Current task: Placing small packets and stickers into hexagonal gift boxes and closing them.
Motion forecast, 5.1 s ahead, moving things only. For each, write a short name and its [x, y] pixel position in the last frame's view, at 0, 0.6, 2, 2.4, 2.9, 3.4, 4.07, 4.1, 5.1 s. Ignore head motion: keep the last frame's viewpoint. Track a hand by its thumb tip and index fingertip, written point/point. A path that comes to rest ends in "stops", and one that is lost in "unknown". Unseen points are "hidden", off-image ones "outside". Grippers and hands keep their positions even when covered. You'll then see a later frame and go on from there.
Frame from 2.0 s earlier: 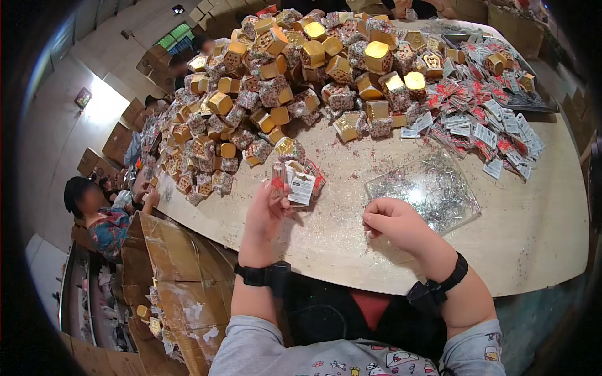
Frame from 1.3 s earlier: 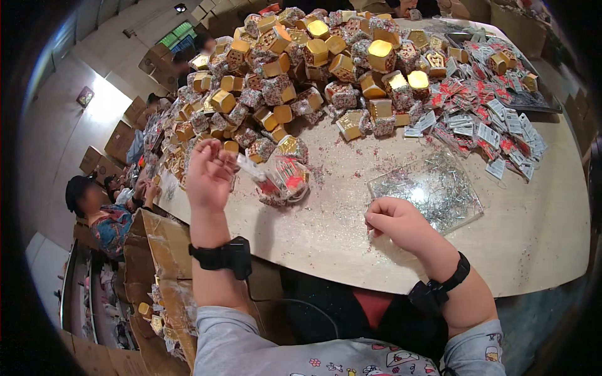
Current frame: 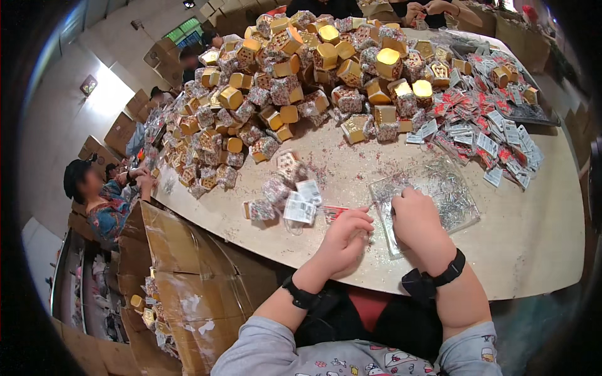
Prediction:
gold glitter-roofed house ornament: [261, 211] [279, 227] stops
gold glitter-roofed house ornament: [276, 191] [290, 191] stops
gold glitter-roofed house ornament: [290, 166] [320, 168] stops
red and white paper tag: [336, 214] hidden [344, 215] [341, 218] [340, 222] [344, 223] [338, 226] [339, 226] hidden
left hand: [361, 236]/[369, 230] [355, 223]/[351, 208] [326, 247]/[330, 221] [308, 246]/[319, 222] [281, 251]/[319, 235] [305, 250]/[323, 248] [303, 260]/[327, 257] [303, 260]/[328, 257] [351, 239]/[351, 223]
right hand: [401, 214]/[399, 210] [391, 202]/[390, 198] [358, 237]/[360, 231] [358, 243]/[358, 238] [352, 238]/[354, 236] [360, 222]/[362, 220] [351, 245]/[351, 239] [350, 246]/[351, 241] [362, 227]/[364, 222]

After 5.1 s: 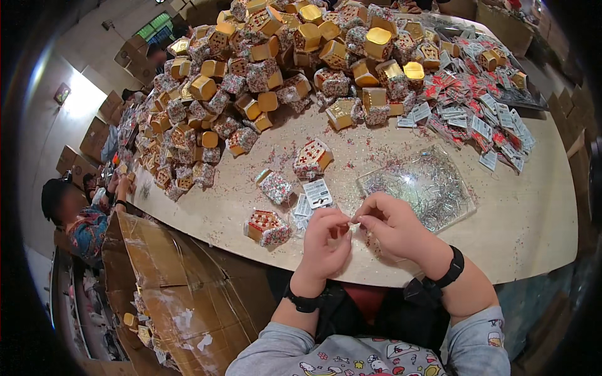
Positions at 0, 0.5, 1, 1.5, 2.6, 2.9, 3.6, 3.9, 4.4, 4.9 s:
left hand: [347, 234]/[346, 217] [350, 227]/[335, 201] [347, 225]/[341, 216] [351, 229]/[348, 223] [358, 232]/[345, 211] [352, 229]/[341, 214] [344, 228]/[332, 218] [341, 228]/[326, 217] [335, 223]/[323, 215] [342, 238]/[320, 224]
right hand: [359, 221]/[361, 215] [361, 219]/[361, 215] [362, 221]/[360, 217] [359, 221]/[357, 216] [357, 220]/[357, 217] [356, 224]/[355, 221] [371, 222]/[367, 210] [370, 219]/[371, 212] [369, 226]/[371, 223] [356, 225]/[358, 223]

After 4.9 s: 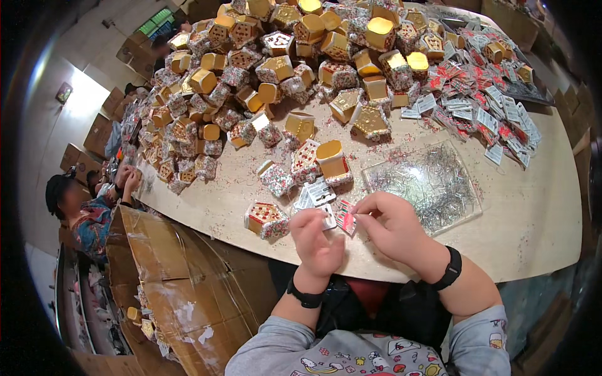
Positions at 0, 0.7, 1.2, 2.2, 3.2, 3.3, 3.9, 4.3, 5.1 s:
gold glitter-roofed house ornament: [333, 163] [333, 163] [333, 163] [333, 163] [324, 194] [324, 195] [323, 197] [321, 198] [320, 204]
left hand: [343, 231]/[320, 217] [336, 220]/[337, 214] [350, 230]/[349, 226] [341, 230]/[339, 222] [333, 210]/[313, 181] [333, 213]/[311, 185] [329, 217]/[307, 195] [328, 215]/[308, 195] [330, 217]/[314, 207]
right hand: [358, 218]/[359, 215] [355, 219]/[351, 214] [353, 219]/[346, 218] [349, 228]/[342, 223] [360, 212]/[356, 206] stops

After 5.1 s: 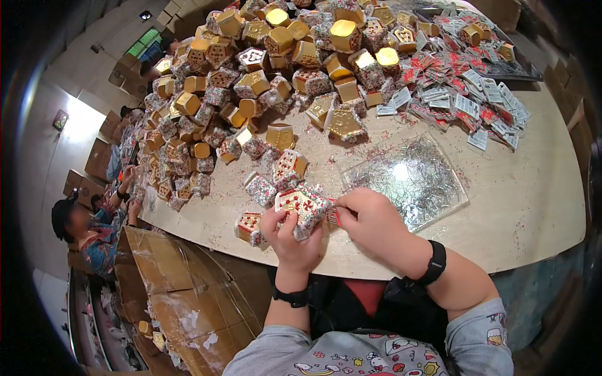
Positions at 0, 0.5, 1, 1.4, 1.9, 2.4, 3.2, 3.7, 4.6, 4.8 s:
bunch of red and white paper tags: hidden hidden hidden hidden hidden hidden hidden [289, 204] [264, 207] [249, 205]
gold glitter-roofed house ornament: [301, 210] [300, 206] [301, 207] [301, 207] [300, 206] [304, 209] [306, 209] [241, 163] [254, 169] [254, 169]
red and white paper tag: [332, 214] [324, 225] [324, 227] [324, 230] [328, 227] [328, 225] hidden hidden hidden hidden
left hand: [315, 221]/[294, 213] [317, 220]/[286, 208] [318, 222]/[287, 209] [318, 224]/[287, 211] [311, 222]/[281, 210] [314, 223]/[289, 210] [313, 224]/[289, 209] [271, 221]/[258, 199] [224, 216]/[225, 213] [204, 209]/[198, 198]
right hand: [342, 211]/[339, 207] [331, 221]/[331, 214] [328, 228]/[331, 221] [327, 231]/[332, 228] [331, 224]/[335, 222] [334, 222]/[339, 220] [332, 224]/[339, 216] [341, 211]/[346, 207] [376, 200]/[377, 198] [377, 197]/[375, 196]

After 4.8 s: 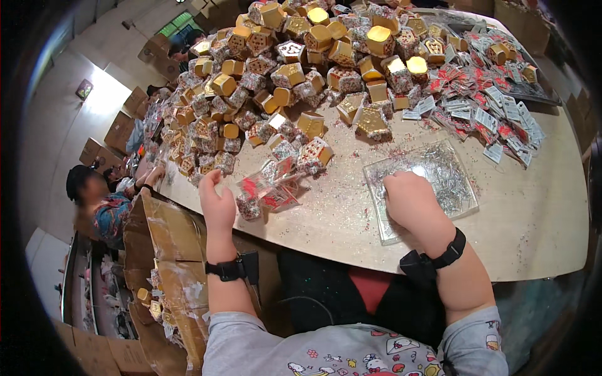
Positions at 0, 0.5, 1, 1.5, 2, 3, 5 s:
bunch of red and white paper tags: [273, 186] [284, 179] [284, 178] [272, 179] [290, 201] [231, 152] [310, 188]
gold glitter-roofed house ornament: [248, 206] [247, 203] [247, 199] [281, 225] stops
left hand: [228, 184]/[224, 173] [281, 202]/[280, 192] [296, 198]/[265, 183] [268, 187]/[256, 182] [284, 222]/[278, 204] [206, 130]/[208, 118] [348, 216]/[347, 207]
right hand: [394, 194]/[392, 193] [393, 195]/[391, 194] [391, 196]/[389, 195] [387, 198]/[386, 197] [386, 200]/[386, 198] [381, 202]/[387, 195] [400, 197]/[400, 195]

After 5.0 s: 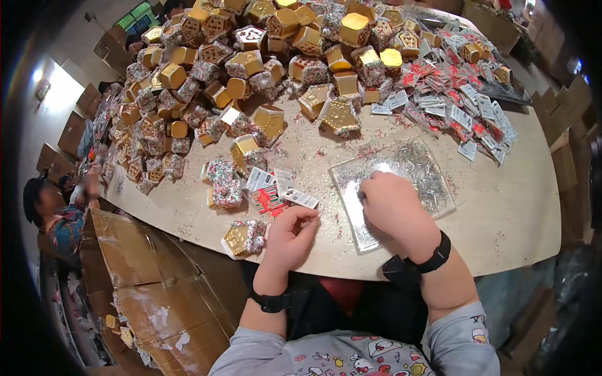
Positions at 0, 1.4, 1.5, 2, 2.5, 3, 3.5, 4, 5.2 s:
gold glitter-roofed house ornament: [247, 153] [247, 153] [247, 153] [247, 153] [247, 153] [247, 153] [247, 153] [247, 153] [295, 132]
red and white paper tag: [300, 198] [302, 206] [299, 204] [295, 209] [303, 210] [299, 215] [312, 214] [311, 214] [322, 196]
left hand: [316, 222]/[314, 213] [318, 233]/[316, 210] [317, 233]/[315, 209] [316, 232]/[313, 222] [312, 230]/[308, 226] [321, 241]/[313, 248] [317, 243]/[319, 230] [312, 240]/[311, 235] [298, 156]/[282, 103]
right hand: [372, 198]/[371, 196] [337, 230]/[326, 221] [340, 227]/[333, 219] [336, 230]/[327, 225] [335, 229]/[326, 224] [322, 232]/[315, 228] [320, 244]/[309, 243] [320, 237]/[312, 233] [338, 200]/[330, 199]

